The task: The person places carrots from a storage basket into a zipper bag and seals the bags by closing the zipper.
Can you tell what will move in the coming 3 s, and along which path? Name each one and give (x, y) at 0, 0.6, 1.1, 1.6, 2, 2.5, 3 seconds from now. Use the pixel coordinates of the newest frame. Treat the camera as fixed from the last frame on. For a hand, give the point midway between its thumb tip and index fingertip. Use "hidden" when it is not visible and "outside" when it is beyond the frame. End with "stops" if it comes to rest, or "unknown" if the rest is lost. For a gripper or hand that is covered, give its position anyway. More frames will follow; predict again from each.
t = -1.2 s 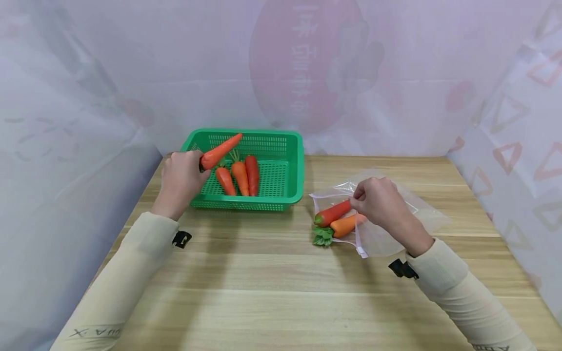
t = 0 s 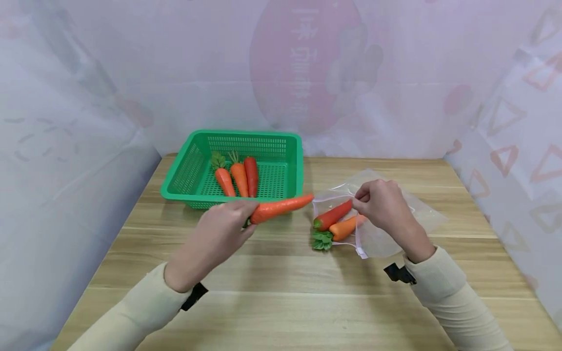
long orange carrot with dark leaves: (280, 208) (317, 222) (335, 218) (345, 214) stops
left hand: (250, 218) (288, 232) (314, 228) (328, 224) (333, 225) (326, 216) (282, 190)

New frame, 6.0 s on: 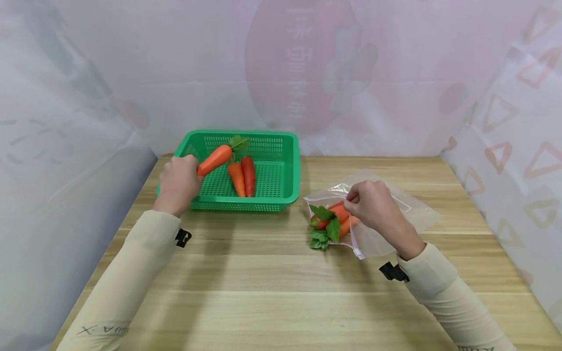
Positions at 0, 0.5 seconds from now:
left hand: (192, 175) (203, 177)

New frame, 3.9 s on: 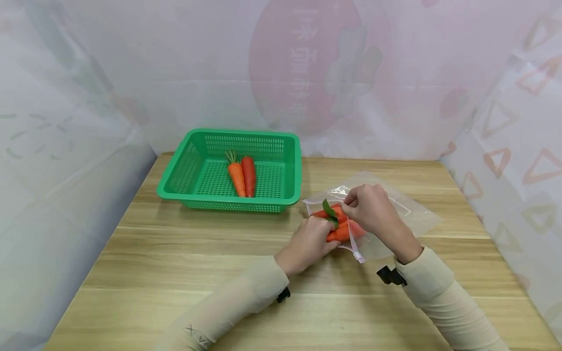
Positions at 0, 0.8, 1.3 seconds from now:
left hand: (329, 240) (309, 232) (259, 189)

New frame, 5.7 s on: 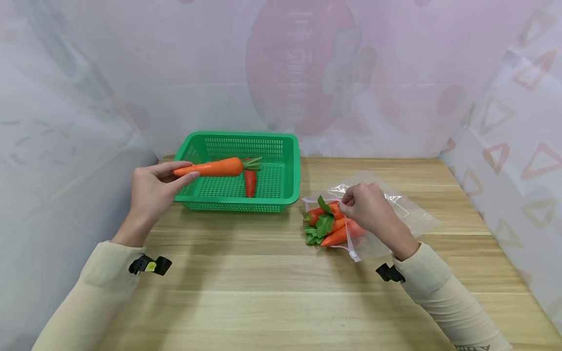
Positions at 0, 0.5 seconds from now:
orange carrot with thin green stems: (212, 169) (234, 184)
left hand: (189, 169) (206, 183)

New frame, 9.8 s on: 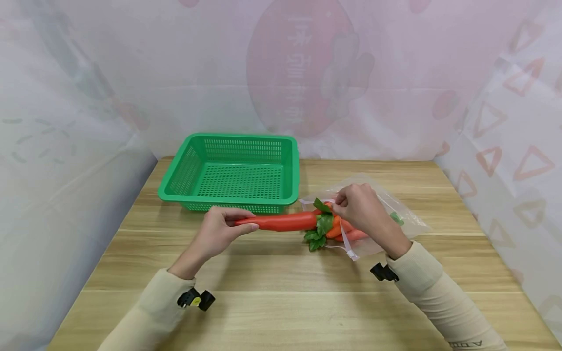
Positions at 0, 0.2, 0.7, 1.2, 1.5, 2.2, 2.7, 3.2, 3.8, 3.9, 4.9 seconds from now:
orange carrot with broad green leaves: (355, 235) (355, 235) (355, 235) (355, 235) (355, 235) (355, 235) (355, 235) (355, 235) (364, 237) (364, 237) (376, 234)
orange carrot with thin green stems: (342, 228) (342, 228) (342, 228) (342, 228) (342, 228) (342, 228) (342, 228) (342, 228) (350, 239) (351, 239) (364, 231)
red leafless carrot: hidden (288, 222) (306, 221) (317, 219) (323, 218) (331, 220) (330, 220) (330, 220) (342, 229) (343, 228) (354, 223)

